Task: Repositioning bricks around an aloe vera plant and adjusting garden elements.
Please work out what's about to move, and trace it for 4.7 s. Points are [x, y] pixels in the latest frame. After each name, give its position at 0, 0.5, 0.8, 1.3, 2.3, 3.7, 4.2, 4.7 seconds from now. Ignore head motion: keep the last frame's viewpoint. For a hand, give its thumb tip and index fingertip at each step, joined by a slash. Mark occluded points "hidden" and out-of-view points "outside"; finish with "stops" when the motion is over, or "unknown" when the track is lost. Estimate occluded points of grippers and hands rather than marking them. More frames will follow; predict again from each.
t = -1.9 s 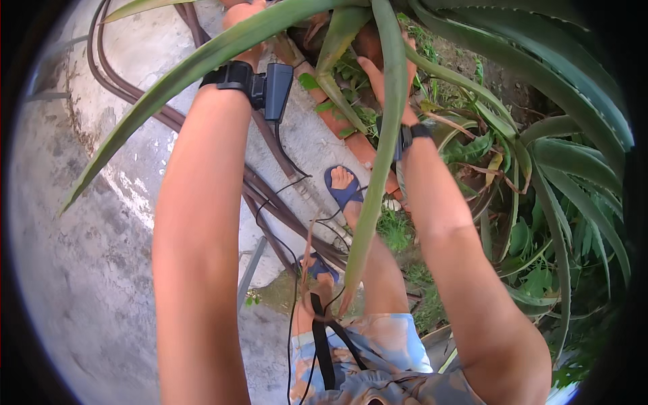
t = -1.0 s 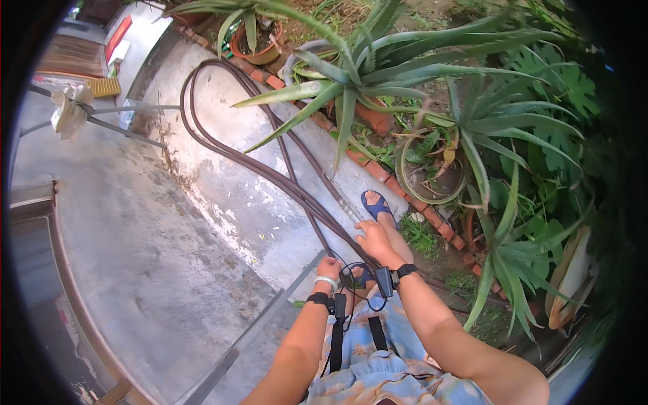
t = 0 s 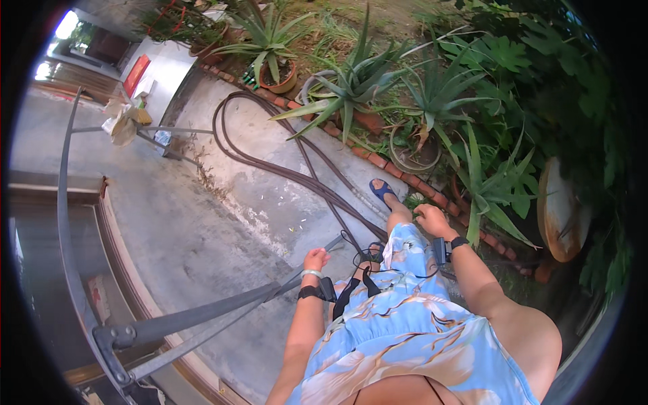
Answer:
left hand: [323, 249]/[322, 249] [319, 249]/[318, 249] [320, 253]/[320, 252] [324, 236]/[325, 237] [258, 182]/[258, 185] [259, 101]/[260, 101] [292, 88]/[292, 88] [321, 78]/[320, 72]
right hand: [420, 219]/[418, 212] [427, 220]/[425, 212] [433, 234]/[432, 227] [431, 226]/[431, 219] [331, 139]/[323, 135] [264, 104]/[269, 103] [293, 115]/[299, 119] [331, 129]/[335, 132]

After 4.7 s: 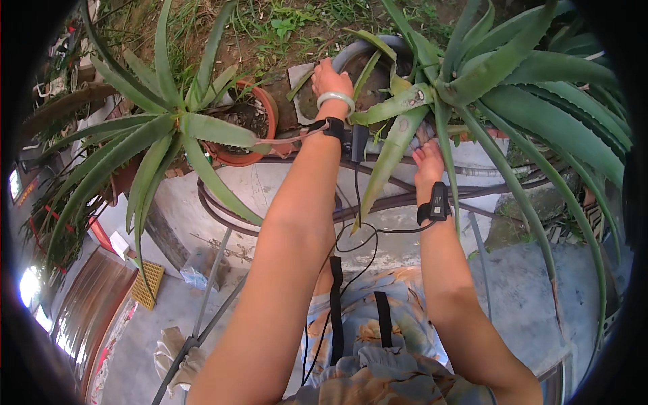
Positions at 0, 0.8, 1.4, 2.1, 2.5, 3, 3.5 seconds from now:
left hand: [342, 73]/[325, 59] [342, 74]/[335, 61] [331, 68]/[329, 53] [341, 97]/[330, 90] [326, 94]/[320, 91] [322, 94]/[317, 90] [326, 96]/[315, 85]
right hand: [426, 145]/[428, 141] [431, 133]/[431, 134] [418, 137]/[424, 135] [424, 135]/[433, 137] [398, 252]/[399, 244] [464, 279]/[465, 271] [463, 250]/[462, 244]

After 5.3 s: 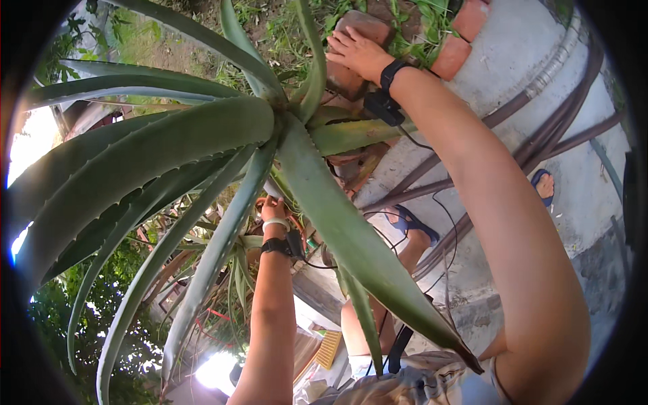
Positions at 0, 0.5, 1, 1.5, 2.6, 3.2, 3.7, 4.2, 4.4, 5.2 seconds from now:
large red brick: [354, 51] [347, 45] [347, 45] [347, 45] [347, 45] [357, 37] [353, 45] [359, 89] [355, 89] [361, 85]
right hand: [356, 64]/[328, 50] [341, 112]/[325, 103] [352, 97]/[317, 78] [359, 93]/[347, 70] [372, 93]/[362, 86] [353, 77]/[323, 59] [362, 86]/[330, 60] [375, 100]/[341, 84] [362, 101]/[351, 88] [357, 116]/[321, 91]

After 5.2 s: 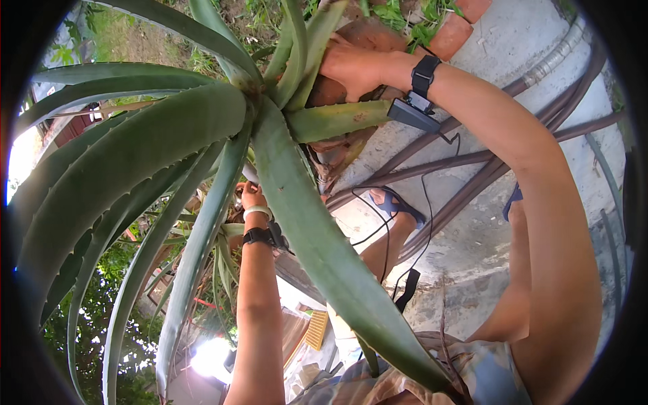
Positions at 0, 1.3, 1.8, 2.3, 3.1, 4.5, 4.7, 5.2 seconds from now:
large aloe vera in grey pot: [257, 117] [274, 111] [273, 123] [240, 171] stops
large red brick: [349, 63] [368, 68] stops
left hand: [263, 184]/[255, 179] [276, 176]/[271, 175] [277, 197]/[259, 190] [281, 274]/[273, 257] [300, 332]/[305, 324] [312, 325]/[319, 318] [323, 318]/[330, 317] [323, 315]/[324, 310]
right hand: [344, 95]/[305, 69] [453, 85]/[447, 65] [528, 226]/[531, 211] [512, 279]/[518, 267] [512, 360]/[521, 347] [529, 373]/[538, 363] [529, 393]/[538, 380] [542, 364]/[550, 352]

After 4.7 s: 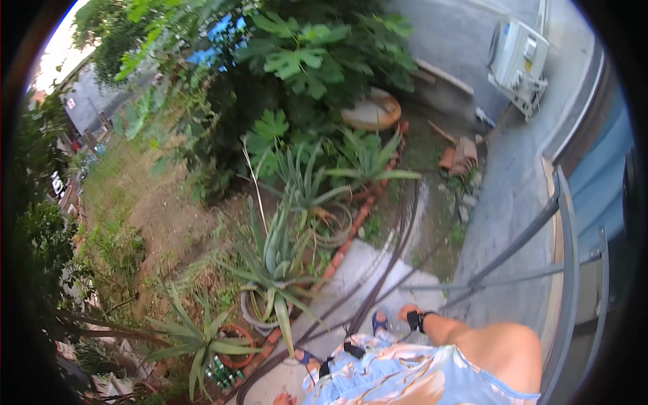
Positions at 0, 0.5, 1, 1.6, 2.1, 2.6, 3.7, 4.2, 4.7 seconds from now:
left hand: [287, 388]/[290, 389] [285, 388]/[284, 390] [282, 391]/[284, 393] [284, 396]/[291, 399] outside [291, 400]/[281, 402] [293, 392]/[289, 391] stops
right hand: [409, 320]/[408, 319] [390, 309]/[393, 308] [386, 305]/[389, 304] [383, 306]/[384, 304] [384, 308]/[385, 306] [384, 307]/[387, 305] [383, 305]/[386, 303] stops

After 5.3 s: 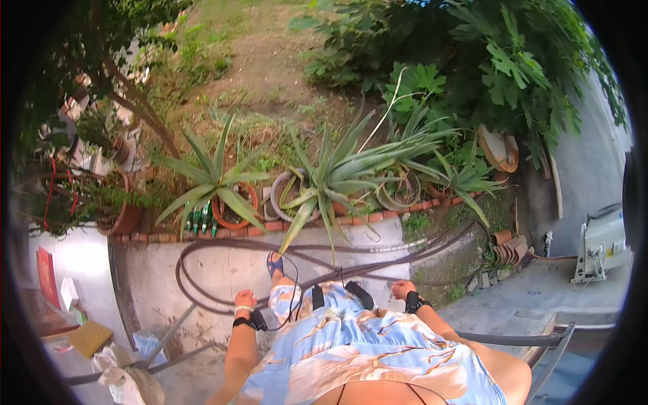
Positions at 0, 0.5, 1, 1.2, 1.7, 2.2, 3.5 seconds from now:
left hand: [252, 291]/[250, 289] [258, 309]/[257, 309] [222, 309]/[223, 311] [200, 294]/[201, 295] [206, 303]/[203, 301] [208, 319]/[206, 318] [178, 298]/[179, 301]
right hand: [391, 287]/[391, 286] [394, 286]/[393, 284] [380, 285]/[382, 286] [362, 293]/[365, 293] [347, 275]/[353, 274] [342, 264]/[346, 264] [100, 250]/[94, 237]

